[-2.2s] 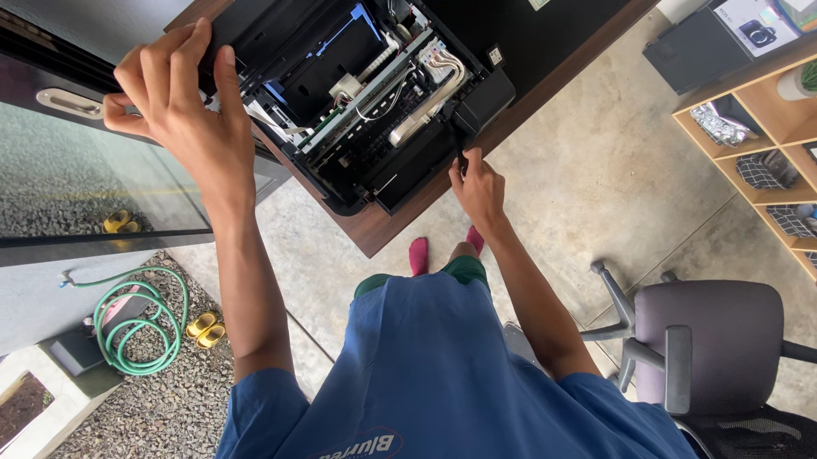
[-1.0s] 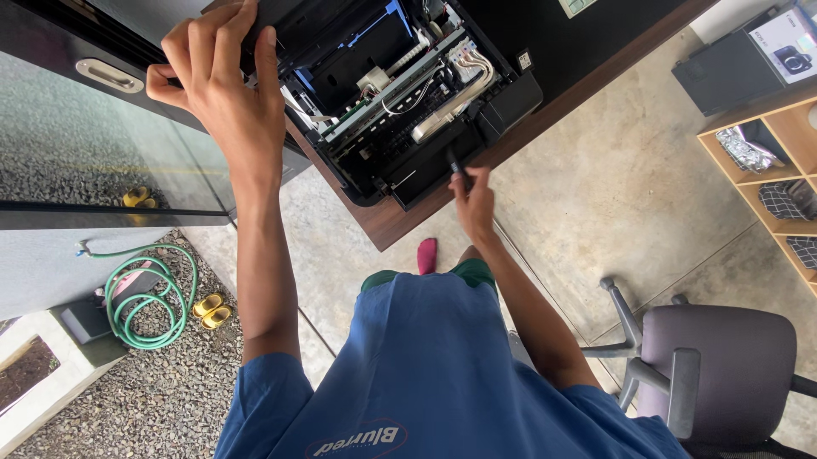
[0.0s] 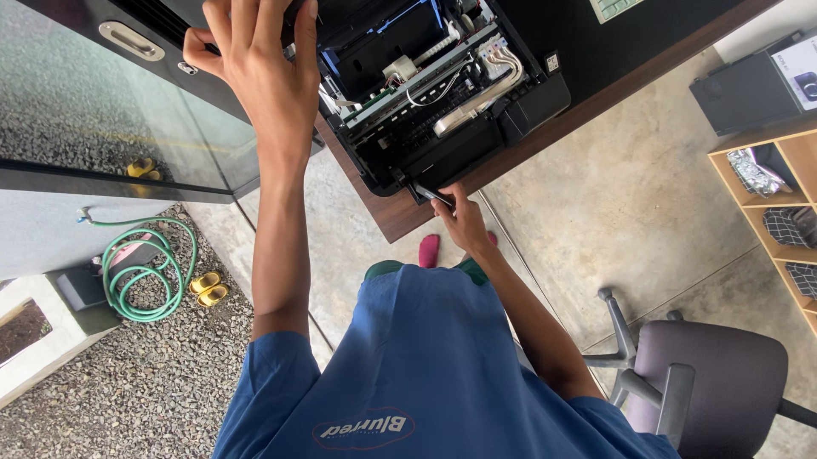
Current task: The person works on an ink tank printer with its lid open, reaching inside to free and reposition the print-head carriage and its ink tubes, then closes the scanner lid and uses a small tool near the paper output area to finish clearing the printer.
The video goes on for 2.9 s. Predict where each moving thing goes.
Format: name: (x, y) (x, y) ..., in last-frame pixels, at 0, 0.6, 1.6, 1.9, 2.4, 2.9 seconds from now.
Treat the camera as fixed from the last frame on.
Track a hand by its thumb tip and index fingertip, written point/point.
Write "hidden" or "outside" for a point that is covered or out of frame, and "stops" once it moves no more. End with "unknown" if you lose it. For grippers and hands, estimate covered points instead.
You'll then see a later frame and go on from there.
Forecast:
small black brush tool: (431, 195) (423, 196) (492, 179) (434, 206) (471, 191) (505, 149)
black printer scanner lid: (334, 13) (328, 18) (356, 1) outside outside outside
left hand: (306, 7)/outside (303, 4)/outside outside stops
right hand: (433, 200)/(441, 193) (428, 202)/(433, 191) (492, 182)/(497, 184) (448, 213)/(455, 204) (471, 197)/(481, 196) (501, 162)/(508, 154)

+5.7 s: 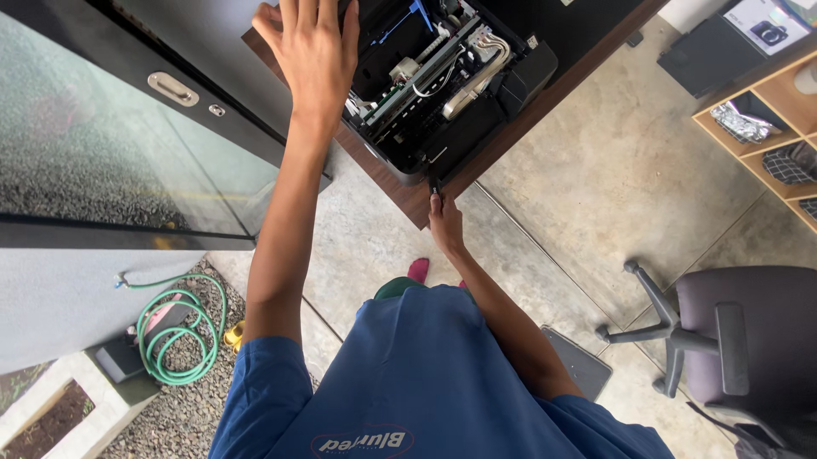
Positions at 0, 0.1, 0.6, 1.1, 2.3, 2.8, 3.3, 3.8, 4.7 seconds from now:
small black brush tool: (435, 190) (433, 190) (435, 191) (428, 184) (510, 142) (512, 127) (503, 102) (498, 145) (476, 134)
black printer scanner lid: (361, 15) (366, 5) outside outside outside outside outside outside outside
black printer output tray: (463, 138) (463, 138) (463, 138) (463, 138) (463, 138) (463, 138) (463, 138) (463, 138) (451, 115)
right hand: (432, 196)/(432, 200) (429, 200)/(436, 200) (431, 208)/(441, 202) (432, 199)/(441, 194) (506, 146)/(513, 147) (513, 135)/(520, 134) (506, 117)/(516, 113) (477, 153)/(480, 162) (450, 130)/(454, 130)

